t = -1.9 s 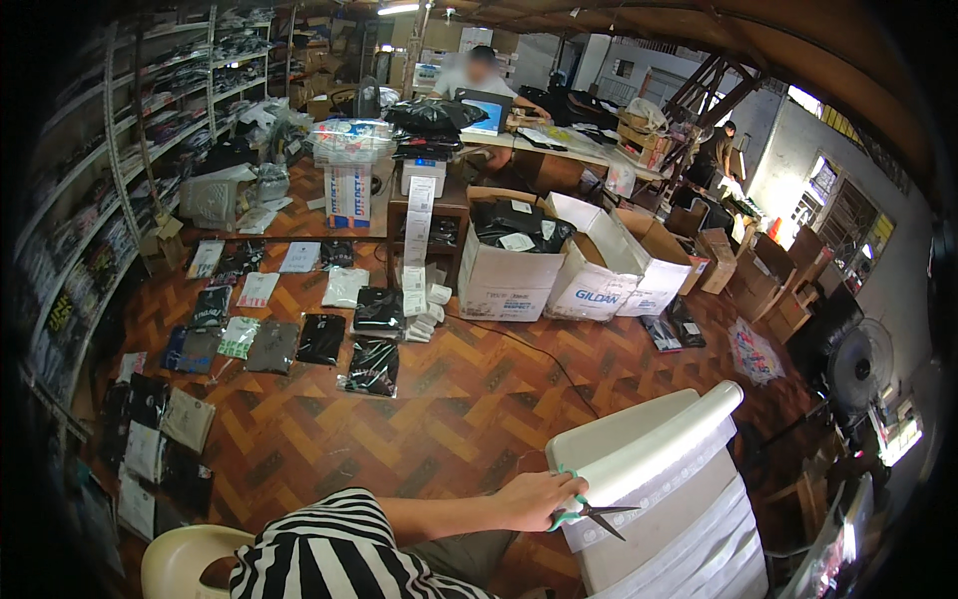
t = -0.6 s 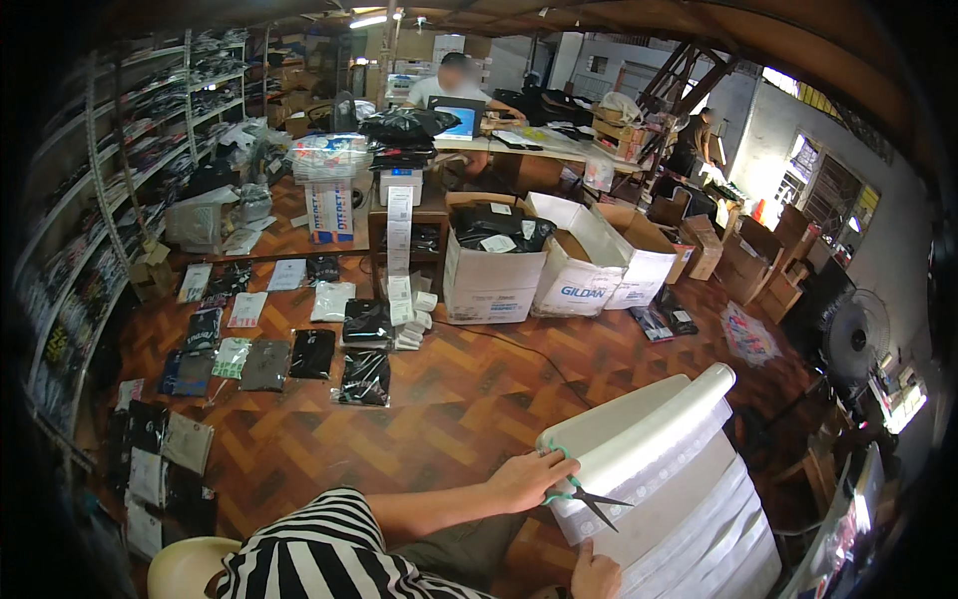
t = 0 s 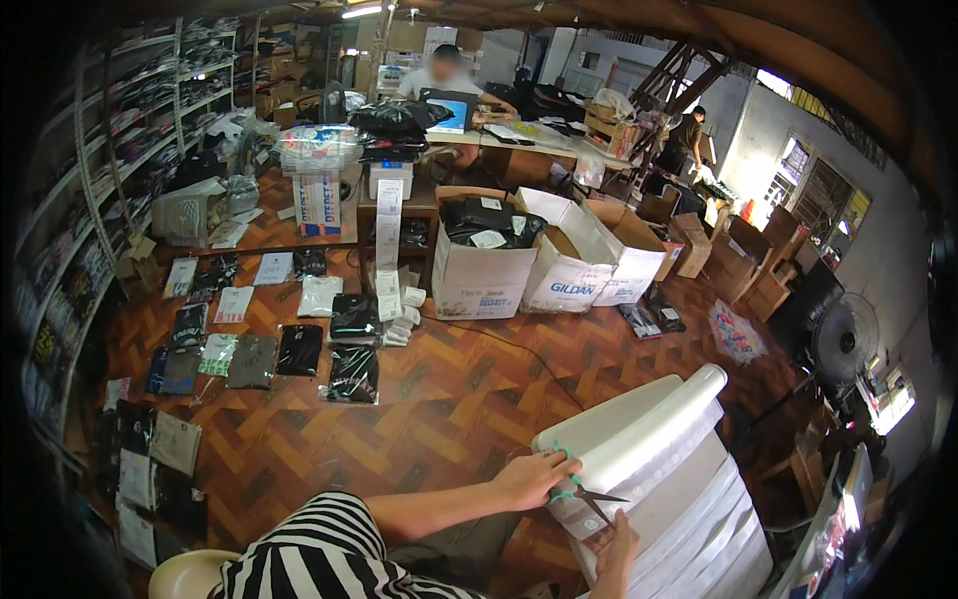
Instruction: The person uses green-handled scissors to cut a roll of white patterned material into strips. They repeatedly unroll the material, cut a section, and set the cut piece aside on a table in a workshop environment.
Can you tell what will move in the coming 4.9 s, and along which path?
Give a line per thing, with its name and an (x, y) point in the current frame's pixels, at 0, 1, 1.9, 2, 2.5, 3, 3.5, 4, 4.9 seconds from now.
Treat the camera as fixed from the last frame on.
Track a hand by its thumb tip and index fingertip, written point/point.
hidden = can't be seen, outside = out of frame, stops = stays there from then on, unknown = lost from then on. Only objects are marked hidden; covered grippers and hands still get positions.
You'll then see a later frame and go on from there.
green-handled scissors: (581, 494) (551, 471) (522, 585) (523, 586) (522, 585) (528, 578) (524, 584) (553, 579) (595, 563)
left hand: (556, 487)/(573, 469) (542, 477)/(547, 455) outside outside outside (505, 595)/(504, 578) outside/(502, 598) outside (587, 586)/(571, 591)
right hand: (619, 513)/(607, 516) (642, 567)/(629, 569) (574, 578)/(566, 577) (573, 576)/(565, 576) (571, 577)/(560, 577) stops

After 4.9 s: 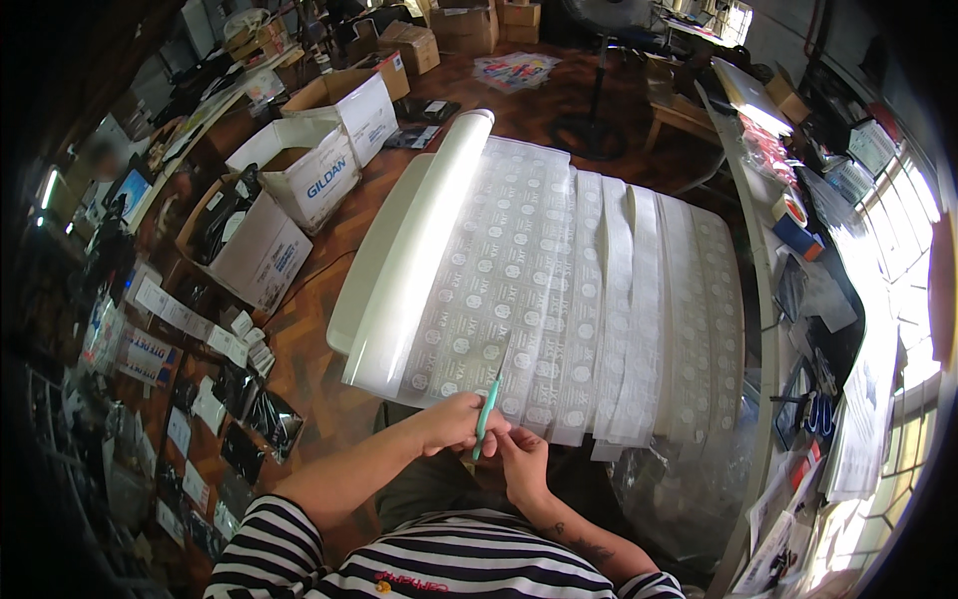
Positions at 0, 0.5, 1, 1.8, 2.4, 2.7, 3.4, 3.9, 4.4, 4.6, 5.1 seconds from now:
green-handled scissors: (491, 395) (499, 368) (511, 317) (526, 261) (535, 226) (538, 211) (546, 177) (545, 170) (425, 196) (405, 212) (380, 234)
roll of white patterned film: (422, 246) (421, 246) (425, 244) (434, 247) (430, 238) (428, 235) (432, 217) (434, 211) (424, 263) (421, 258) (398, 264)
white patterned film strip: hidden (550, 309) (547, 304) (548, 310) (548, 307) (548, 302) (547, 297) (549, 292) (545, 289) (543, 291) (519, 271)
left hand: (507, 424)/(501, 439) (513, 392)/(506, 406) (527, 339)/(518, 350) (542, 279)/(534, 288) (552, 241)/(543, 249) (555, 223)/(547, 231) (559, 189)/(550, 194) (558, 184)/(553, 191) (435, 227)/(403, 196) (416, 251)/(386, 228) (387, 256)/(362, 234)
right hand: (497, 427)/(488, 430) (493, 428)/(483, 428) (494, 429)/(483, 432) (498, 434)/(485, 445) (497, 438)/(484, 447) (496, 442)/(485, 449) (495, 444)/(489, 457) (505, 450)/(493, 454) (509, 432)/(494, 441) (526, 406)/(514, 406) (493, 353)/(497, 335)

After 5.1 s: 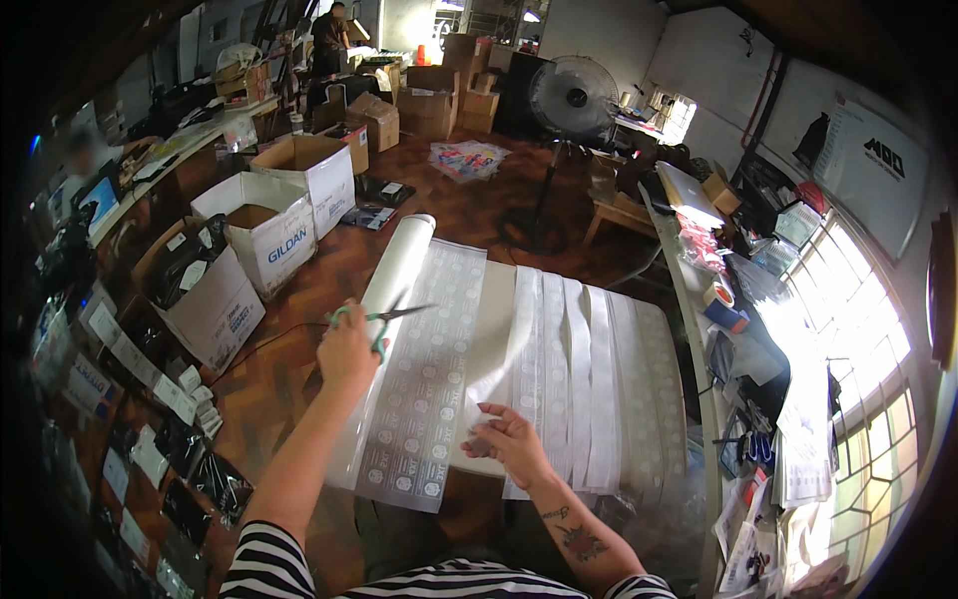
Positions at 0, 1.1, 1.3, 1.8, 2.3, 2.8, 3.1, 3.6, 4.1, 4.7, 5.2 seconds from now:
green-handled scissors: (382, 317) (509, 334) (517, 338) (509, 318) (361, 552) (412, 540) (410, 544) (408, 547) (412, 521) (414, 493) (419, 477)
white patterned film strip: (506, 359) (521, 381) (531, 381) stops
left hand: (386, 339)/(366, 315) (493, 345)/(488, 326) (498, 349)/(496, 331) (501, 344)/(486, 322) (368, 586)/(348, 573) (423, 572)/(416, 560) (425, 573)/(418, 563) (423, 571)/(414, 565) (428, 547)/(419, 551) (424, 524)/(415, 529) (434, 506)/(429, 515)
right hand: (487, 428)/(485, 413) (526, 380)/(532, 344) (534, 377)/(538, 343) (559, 352)/(569, 332) (435, 516)/(430, 520) (438, 493)/(433, 494) (432, 495)/(426, 496) (428, 498)/(421, 502) stops

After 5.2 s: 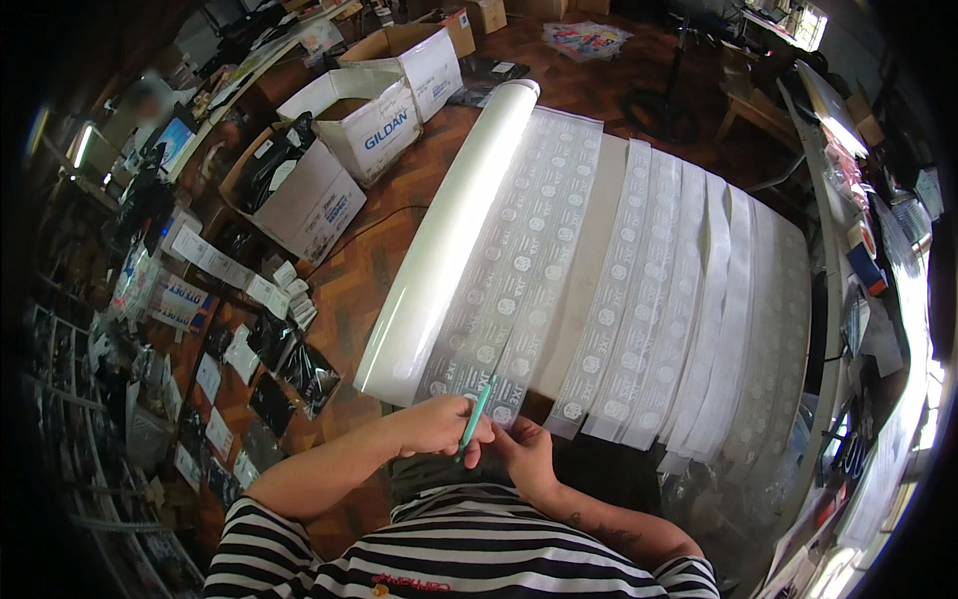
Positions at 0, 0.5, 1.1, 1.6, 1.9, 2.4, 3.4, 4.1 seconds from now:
green-handled scissors: (484, 395) (503, 356) (527, 300) (542, 256) (545, 243) (545, 239) (564, 169) (566, 117)
roll of white patterned film: (448, 235) (451, 230) (462, 229) (460, 227) (462, 218) stops
left hand: (493, 434)/(487, 442) (511, 387)/(507, 400) (535, 333)/(532, 342) (555, 279)/(547, 289) (554, 272)/(548, 282) (556, 263)/(551, 275) (578, 189)/(570, 196) (577, 148)/(570, 154)
right hand: (491, 424)/(485, 425) (494, 427)/(488, 427) (497, 428)/(489, 432) (497, 434)/(488, 439) (520, 444)/(531, 450) (569, 286)/(581, 228) (562, 286)/(579, 239) (573, 263)/(594, 218)

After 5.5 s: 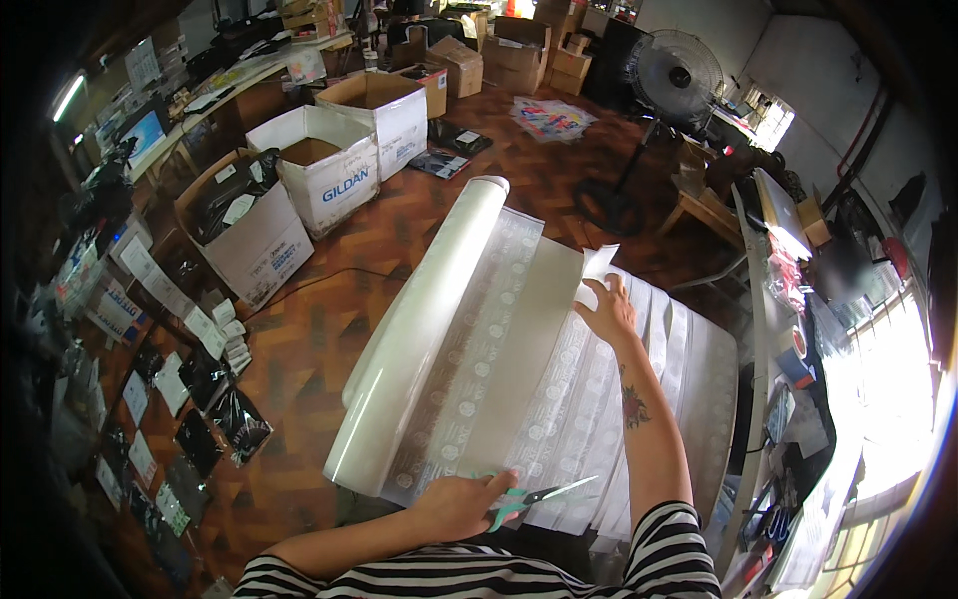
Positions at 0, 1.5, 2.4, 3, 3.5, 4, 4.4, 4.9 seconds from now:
green-handled scissors: (531, 499) (402, 532) (415, 498) (414, 495) (422, 497) (420, 485) (428, 472) (446, 440)
left hand: (509, 518)/(510, 480) (408, 561)/(399, 554) (426, 533)/(414, 538) (422, 529)/(408, 535) (431, 529)/(420, 538) (430, 518)/(417, 529) (438, 503)/(427, 515) (456, 470)/(450, 482)
right hand: (580, 307)/(590, 283) (437, 509)/(431, 501) (440, 519)/(432, 503) (454, 467)/(470, 416) (455, 459)/(472, 410) (455, 456)/(475, 404) (454, 456)/(482, 400) (461, 457)/(484, 400)

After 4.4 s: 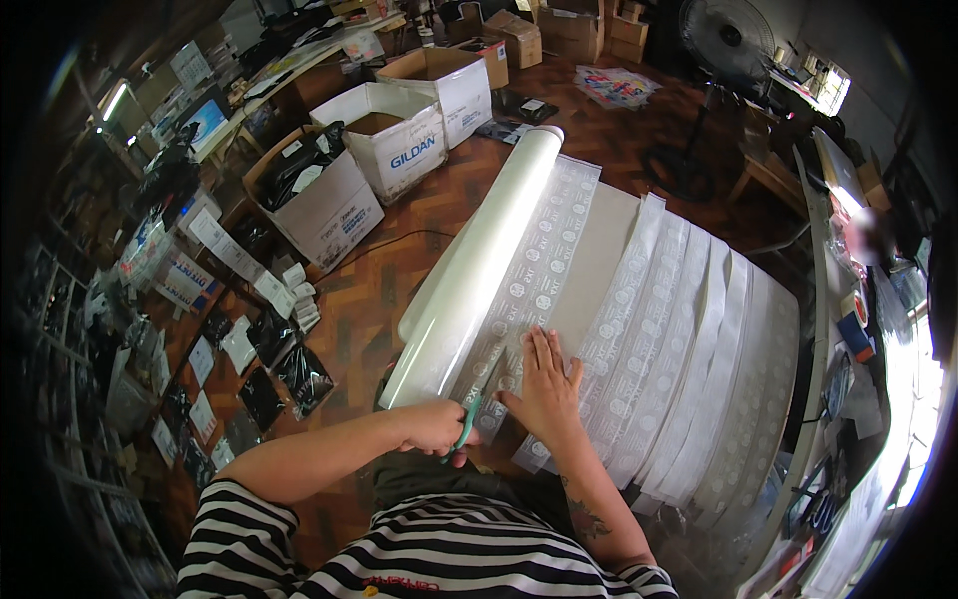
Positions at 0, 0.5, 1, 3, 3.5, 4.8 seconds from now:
green-handled scissors: (473, 407) (493, 375) (499, 363) (559, 224) (573, 192) (422, 403)
roll of white patterned film: (472, 270) (472, 270) (472, 270) (472, 270) (472, 270) (491, 268)
white patterned film strip: (545, 295) (545, 292) (546, 294) (545, 292) (546, 286) (570, 312)
left hand: (479, 440)/(468, 453) (500, 406)/(494, 419) (507, 394)/(502, 405) (568, 244)/(559, 249) (582, 207)/(572, 209) (416, 408)/(418, 384)
right hand: (502, 395)/(533, 337) (509, 396)/(534, 336) (513, 394)/(534, 337) (495, 407)/(527, 348) (489, 414)/(521, 353) (503, 339)/(522, 290)

